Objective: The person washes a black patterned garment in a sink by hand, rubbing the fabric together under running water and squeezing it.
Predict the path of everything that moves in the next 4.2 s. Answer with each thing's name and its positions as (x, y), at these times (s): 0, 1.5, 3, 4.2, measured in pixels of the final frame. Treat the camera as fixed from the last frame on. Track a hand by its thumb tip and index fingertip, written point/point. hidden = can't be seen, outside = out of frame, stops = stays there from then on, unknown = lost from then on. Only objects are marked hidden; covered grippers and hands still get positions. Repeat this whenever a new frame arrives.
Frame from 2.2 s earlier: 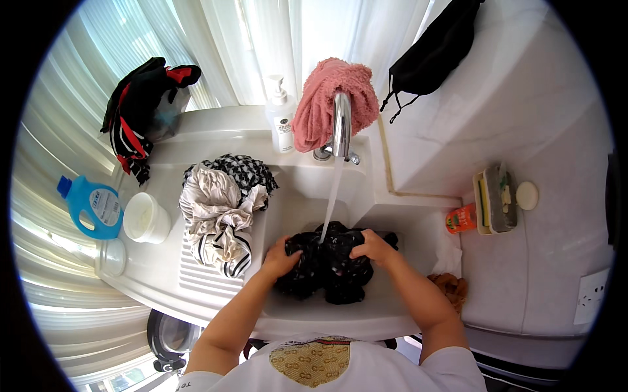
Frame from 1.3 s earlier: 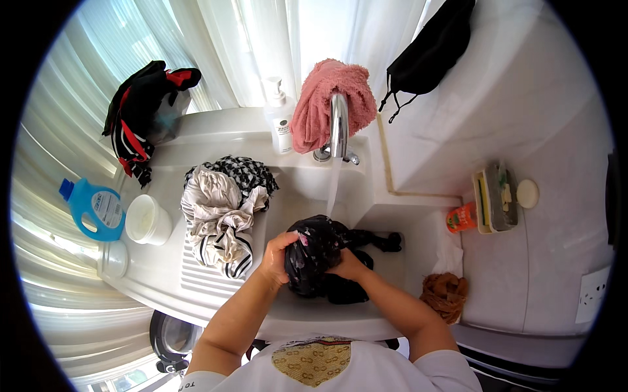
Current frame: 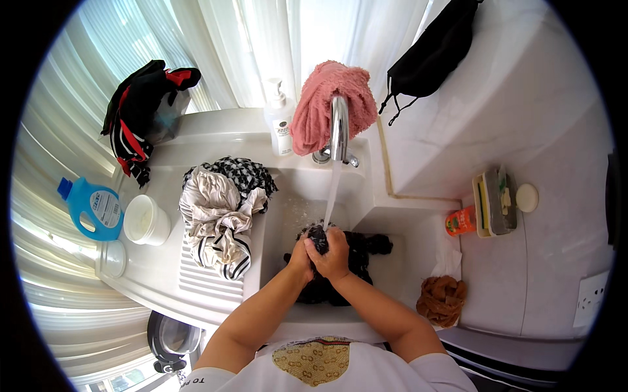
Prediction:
black patterned garment: (332, 265) (321, 267) (322, 268) (313, 264)
chrome faucet handle: (352, 161) (340, 156) stops
left hand: (307, 230)/(321, 230) (310, 252)/(315, 228) (289, 222)/(301, 227) (316, 240)/(308, 221)
right hand: (307, 241)/(320, 234) (334, 207)/(338, 178) (316, 250)/(305, 238) (318, 245)/(324, 233)

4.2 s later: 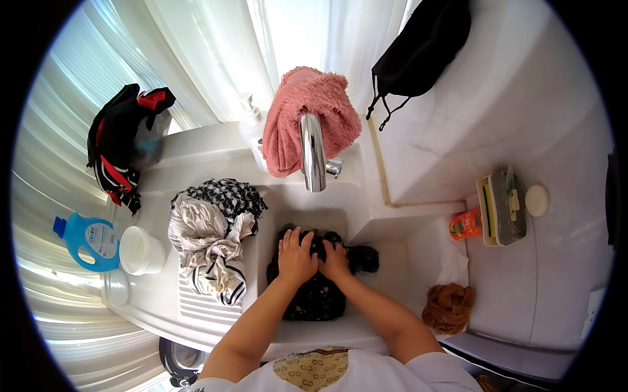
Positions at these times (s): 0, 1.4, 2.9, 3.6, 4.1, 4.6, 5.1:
black patterned garment: (314, 277) (313, 292) (318, 275) (319, 291) (318, 290) (319, 284) (318, 267)
left hand: (314, 253)/(304, 234) (310, 264)/(304, 268) (310, 255)/(308, 232) (311, 259)/(305, 262) (317, 283)/(312, 276) (304, 241)/(297, 244) (310, 244)/(306, 224)
right hand: (318, 257)/(322, 244) (315, 284)/(321, 270) (312, 251)/(310, 230) (317, 256)/(321, 260) (324, 294)/(332, 280) (330, 240)/(322, 251) (312, 253)/(315, 225)

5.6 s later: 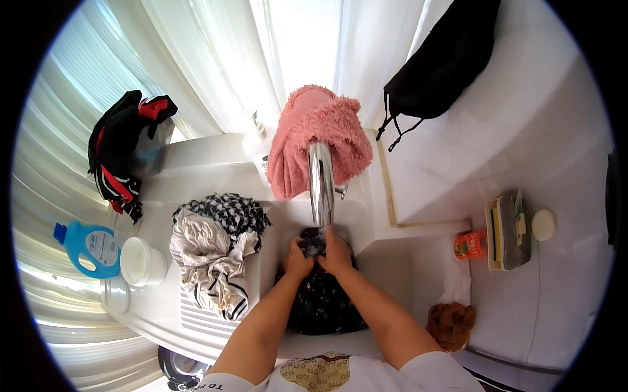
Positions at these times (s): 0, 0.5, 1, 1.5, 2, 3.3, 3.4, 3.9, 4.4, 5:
black patterned garment: (322, 288) (324, 306) (326, 302) (337, 272) (331, 292) (336, 299) (336, 299) (337, 291) (334, 303) (340, 300)
left hand: (313, 257)/(303, 238) (321, 317)/(316, 301) (318, 286)/(317, 281) (339, 262)/(328, 245) (323, 299)/(315, 271) (311, 279)/(308, 269) (321, 288)/(314, 274) (319, 273)/(312, 259) (295, 256)/(310, 260) (305, 262)/(318, 267)
right hand: (319, 261)/(326, 232) (331, 335)/(330, 307) (326, 299)/(330, 281) (348, 263)/(355, 239) (341, 295)/(341, 270) (328, 286)/(335, 263) (324, 297)/(329, 266) (320, 285)/(319, 261) (312, 287)/(313, 280) (313, 277)/(319, 272)

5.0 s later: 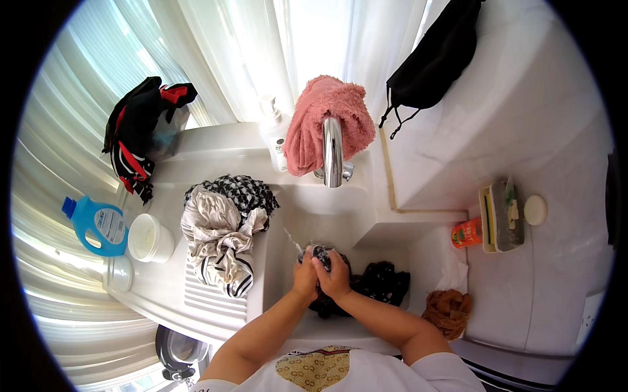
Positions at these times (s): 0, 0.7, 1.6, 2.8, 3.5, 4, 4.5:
black patterned garment: (341, 284) (336, 272) (334, 274) (337, 277) (344, 285) (340, 285) (336, 275)
left hand: (308, 246)/(321, 252) (311, 259)/(308, 237) (291, 231)/(319, 235) (319, 256)/(316, 235) (328, 270)/(316, 259) (324, 281)/(319, 270) (313, 242)/(306, 245)
right hand: (315, 260)/(321, 256) (317, 264)/(315, 239) (301, 266)/(317, 243) (322, 260)/(318, 232) (337, 277)/(341, 255) (331, 303)/(331, 272) (325, 261)/(330, 243)

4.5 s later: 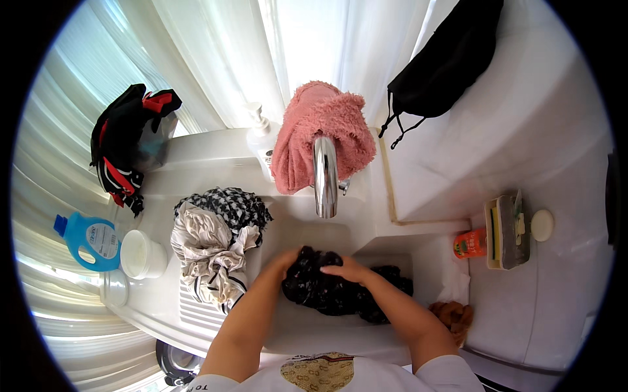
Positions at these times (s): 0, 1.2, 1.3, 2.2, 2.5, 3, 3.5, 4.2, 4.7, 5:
black patterned garment: (334, 285) (328, 277) (327, 279) (336, 280) (342, 281) (326, 298) (318, 284) (321, 281) (321, 297) (327, 294)
left hand: (310, 252)/(303, 254) (289, 235)/(301, 240) (293, 244)/(299, 243) (311, 275)/(309, 274) (323, 273)/(318, 266) (316, 286)/(309, 272) (315, 269)/(305, 251) (306, 252)/(290, 240) (313, 274)/(307, 270) (321, 286)/(315, 274)
right hand: (323, 272)/(328, 253) (297, 254)/(304, 243) (301, 271)/(297, 257) (324, 292)/(332, 275) (325, 284)/(328, 263) (337, 283)/(334, 271) (321, 263)/(325, 245) (334, 263)/(345, 250) (337, 288)/(337, 272) (322, 306)/(321, 274)

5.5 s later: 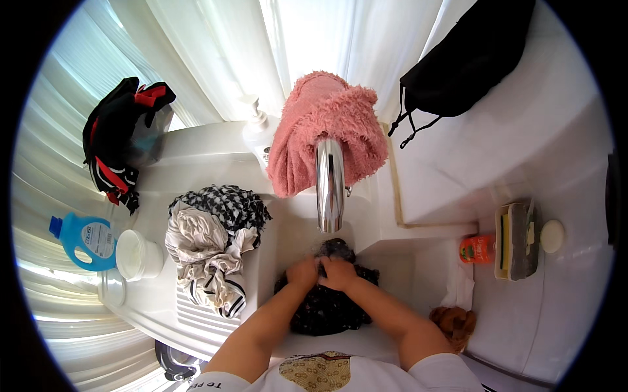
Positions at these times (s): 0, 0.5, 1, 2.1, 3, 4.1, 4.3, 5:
black patterned garment: (327, 294) (324, 291) (325, 279) (326, 290) (318, 273) (325, 290) (324, 286) (328, 266)
left hand: (317, 269)/(309, 260) (307, 265)/(307, 259) (315, 258)/(308, 241) (321, 289)/(315, 273) (300, 240)/(286, 229) (317, 294)/(311, 257) (315, 297)/(315, 265) (317, 239)/(309, 226)
right hand: (318, 282)/(322, 261) (323, 269)/(320, 250) (321, 263)/(319, 245) (329, 305)/(327, 278) (333, 258)/(335, 245) (330, 302)/(330, 268) (327, 310)/(325, 281) (342, 233)/(339, 234)

